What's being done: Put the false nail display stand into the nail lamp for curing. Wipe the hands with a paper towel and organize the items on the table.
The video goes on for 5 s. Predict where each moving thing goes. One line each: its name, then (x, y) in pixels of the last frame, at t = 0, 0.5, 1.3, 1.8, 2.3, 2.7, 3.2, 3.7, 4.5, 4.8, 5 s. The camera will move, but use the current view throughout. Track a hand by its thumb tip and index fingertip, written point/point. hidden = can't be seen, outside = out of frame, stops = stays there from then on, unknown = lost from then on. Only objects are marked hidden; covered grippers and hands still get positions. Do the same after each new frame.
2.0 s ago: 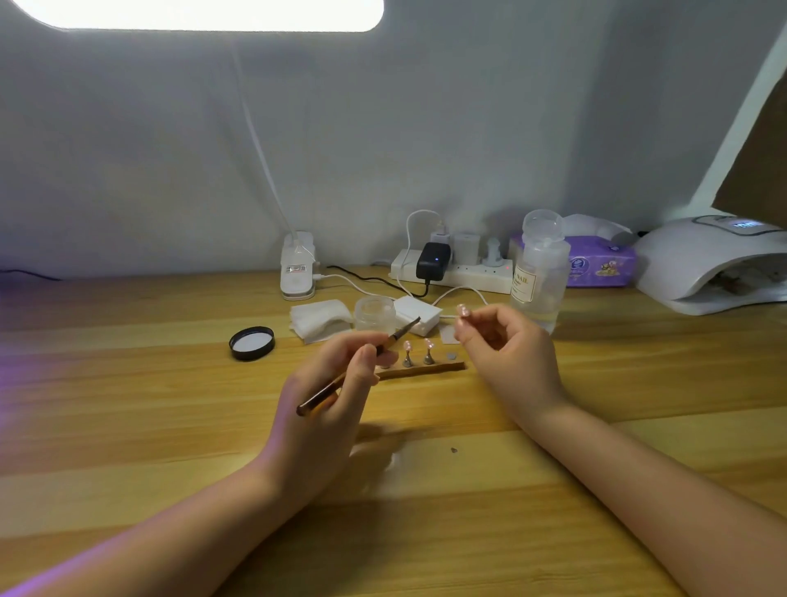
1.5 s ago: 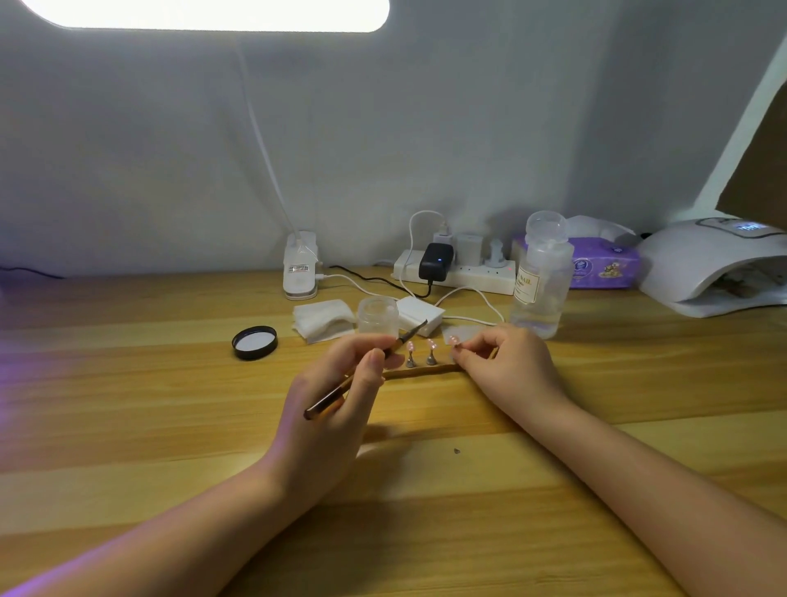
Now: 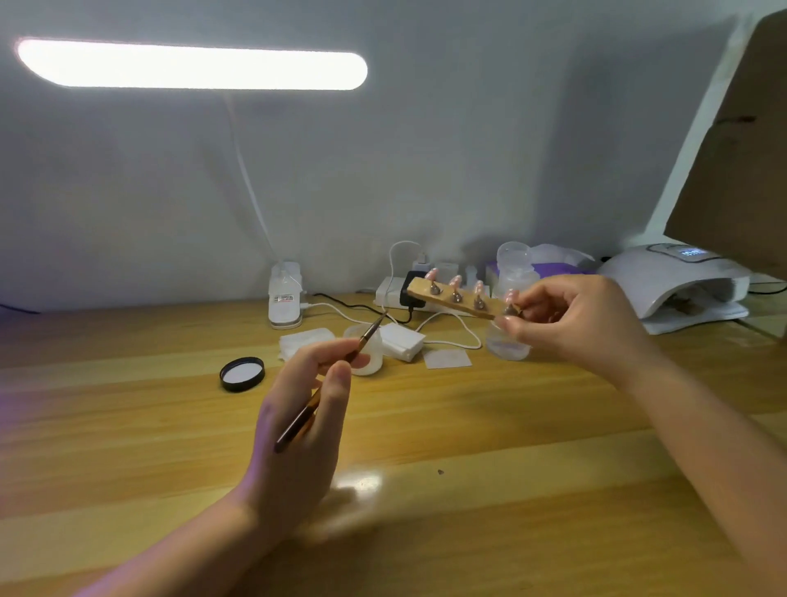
brown nail brush: (330, 383) (479, 348) (594, 356) (598, 352) (603, 348) (597, 349) (597, 342) (561, 308) (543, 290) (549, 285) (548, 276)
wooden false nail display stand: (462, 300) (681, 346) (700, 318) (691, 314) (683, 307) stops
false nail on metal holder: (512, 303) (729, 351) hidden hidden hidden hidden hidden hidden hidden hidden hidden
left hand: (340, 362)/(361, 342) (476, 333)/(497, 329) (597, 357)/(602, 347) (602, 364)/(608, 352) (608, 362)/(619, 350) (601, 364)/(615, 342) (603, 357)/(613, 346) (556, 312)/(568, 308) (526, 297)/(536, 291) (539, 288)/(541, 287) (536, 283)/(547, 281)
right hand: (497, 325)/(509, 313) (708, 379)/(724, 373) (708, 331)/(725, 338) (676, 323)/(697, 332) (698, 284)/(704, 297) (673, 262)/(687, 221) (664, 260)/(666, 213) (675, 262)/(669, 213) (670, 259)/(683, 225) (670, 274)/(686, 224) (641, 278)/(640, 234)

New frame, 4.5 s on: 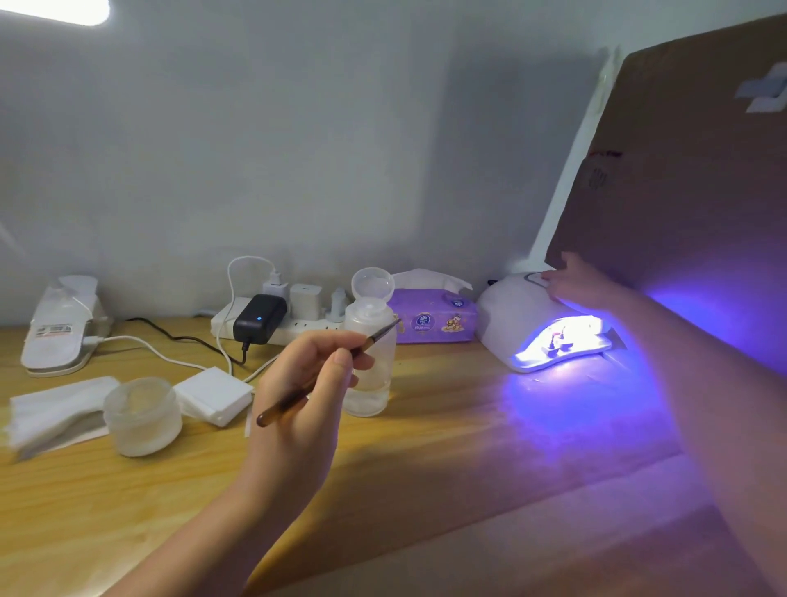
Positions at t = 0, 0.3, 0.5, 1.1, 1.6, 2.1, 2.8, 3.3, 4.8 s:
brown nail brush: (330, 370) (349, 358) (355, 336) (82, 417) (43, 498) (86, 551) stops
white paper towel: (59, 415) (59, 415) (59, 415) (59, 415) (59, 415) (59, 415) (9, 331) outside outside
left hand: (350, 357)/(370, 345) (369, 343)/(370, 342) (367, 335)/(377, 334) (70, 425)/(82, 433) outside (50, 560)/(101, 525) outside/(11, 318) (40, 427)/(79, 364) (18, 451)/outside
right hand: (547, 290)/(560, 255) (543, 309)/(559, 256) (506, 321)/(507, 269) (180, 368)/(138, 312) (4, 438)/(23, 382) (104, 460)/(78, 413) outside/(16, 411) outside outside

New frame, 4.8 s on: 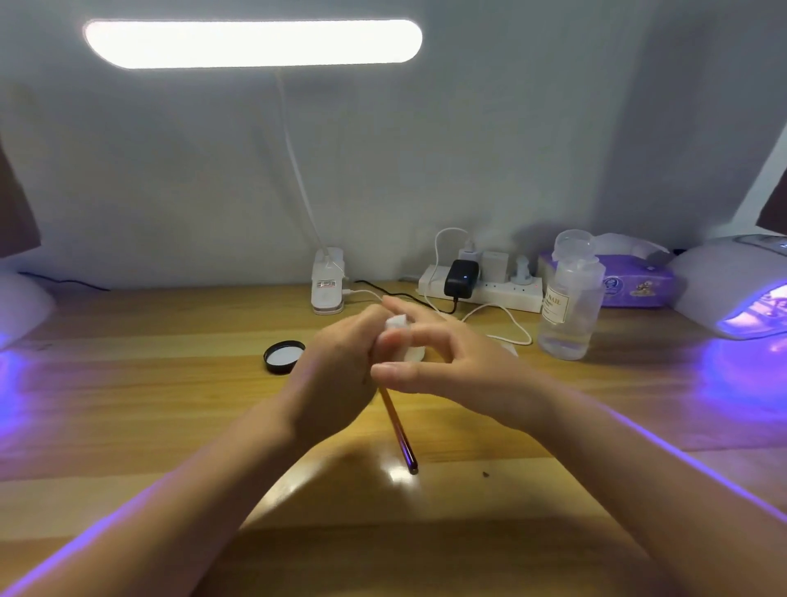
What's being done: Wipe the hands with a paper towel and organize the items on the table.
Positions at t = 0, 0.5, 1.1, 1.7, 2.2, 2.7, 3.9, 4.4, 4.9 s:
white paper towel: (395, 327) (387, 326) (406, 352) (357, 383) (337, 330) (347, 325) (337, 326) stops
left hand: (406, 326)/(406, 352) (385, 284)/(404, 319) (405, 325)/(420, 357) (351, 380)/(345, 375) (318, 333)/(311, 354) (350, 311)/(344, 317) outside unknown
right hand: (370, 374)/(349, 355) (397, 325)/(408, 306) (392, 359)/(399, 310) (364, 412)/(373, 407) (363, 409)/(365, 402) (369, 400)/(374, 388) (146, 397)/(172, 394) (102, 424)/(108, 416) (91, 418)/(108, 410)

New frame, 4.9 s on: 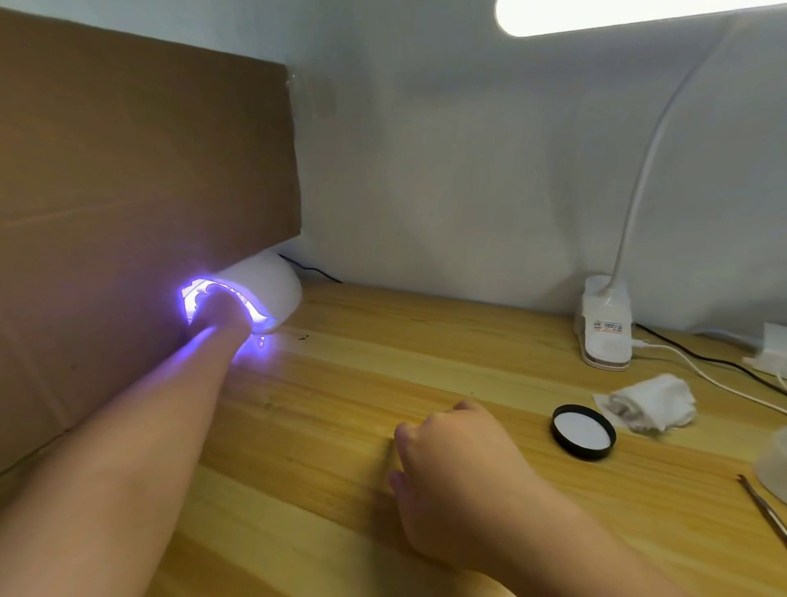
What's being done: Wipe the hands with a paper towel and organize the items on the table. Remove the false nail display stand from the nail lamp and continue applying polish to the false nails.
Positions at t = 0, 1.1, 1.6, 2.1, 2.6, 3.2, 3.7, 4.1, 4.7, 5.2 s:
brown nail brush: (771, 515) (771, 515) (771, 515) (771, 515) (771, 515) (771, 515) (771, 515) outside (696, 452) (774, 374)
wooden false nail display stand: hidden (283, 380) (360, 393) outside outside outside outside outside outside outside
false nail on metal holder: hidden hidden (318, 390) outside outside outside outside outside outside outside
left hand: (229, 306)/(228, 303) (264, 412)/(253, 418) (338, 421)/(337, 414) outside outside outside outside/(768, 552) outside/(751, 556) (749, 432)/(730, 457) outside
right hand: (383, 461)/(403, 460) (394, 459)/(428, 434) (634, 547)/(625, 436) outside outside outside outside outside outside outside

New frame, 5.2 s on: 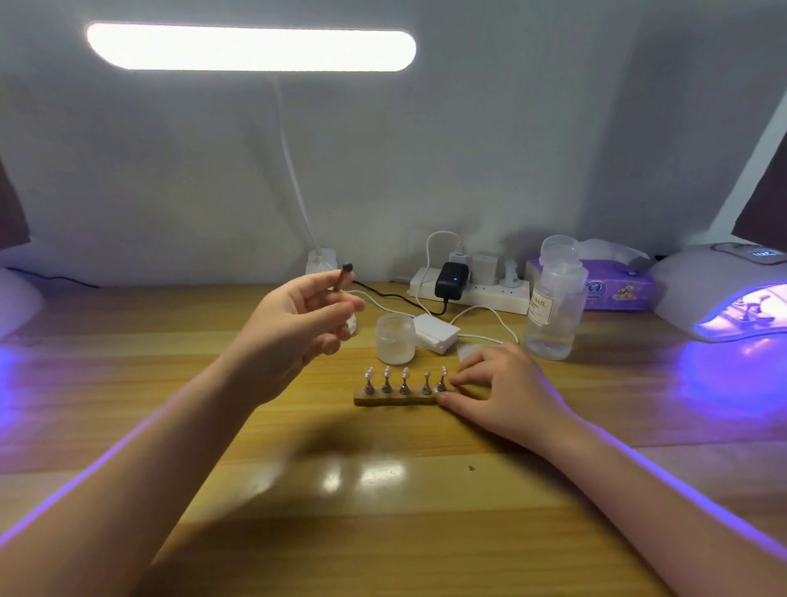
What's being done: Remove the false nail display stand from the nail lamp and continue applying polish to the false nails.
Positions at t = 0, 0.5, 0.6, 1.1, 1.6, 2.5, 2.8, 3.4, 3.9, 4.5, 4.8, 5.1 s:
brown nail brush: (337, 286) (311, 292) (326, 281) (382, 286) (383, 291) (328, 277) (331, 344) (331, 351) (325, 346) (347, 359) (373, 385) (384, 396)
wooden false nail display stand: (405, 395) (430, 386) stops
false nail on metal holder: (369, 382) (396, 375) (395, 375) (395, 375) (395, 375) (395, 375) (395, 375) (395, 375) (396, 372) (437, 342) (450, 349) (446, 348)
left hand: (352, 304)/(352, 280) (328, 292)/(336, 289) (341, 281)/(349, 286) (392, 288)/(393, 303) (393, 294)/(395, 306) (356, 271)/(362, 277) (343, 334)/(348, 338) (346, 342)/(350, 338) (340, 336)/(347, 332) (369, 345)/(378, 332) (405, 374)/(408, 359) (413, 379)/(412, 366)
right hand: (436, 390)/(443, 373) (459, 368)/(473, 335) (461, 359)/(477, 329) (455, 366)/(473, 333) (451, 368)/(465, 330) (454, 363)/(466, 325) (463, 361)/(480, 325) (400, 373)/(407, 374) (384, 368)/(388, 364) (434, 351)/(427, 346) (454, 358)/(446, 348) (450, 355)/(445, 343)

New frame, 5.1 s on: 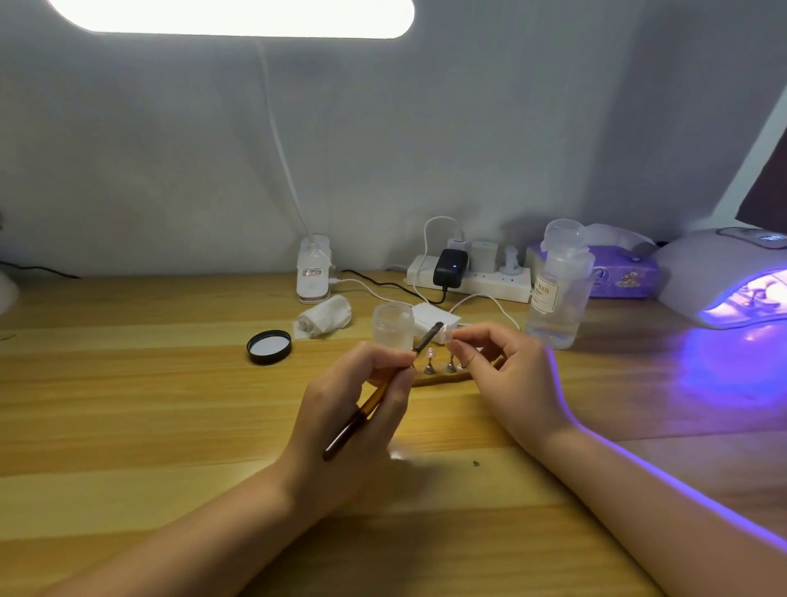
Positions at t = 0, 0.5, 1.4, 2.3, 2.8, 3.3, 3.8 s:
left hand: (413, 371)/(412, 357) (412, 373)/(417, 361) (405, 373)/(415, 375) (404, 368)/(415, 346) (399, 364)/(410, 342) (403, 365)/(416, 349) (403, 374)/(415, 369)

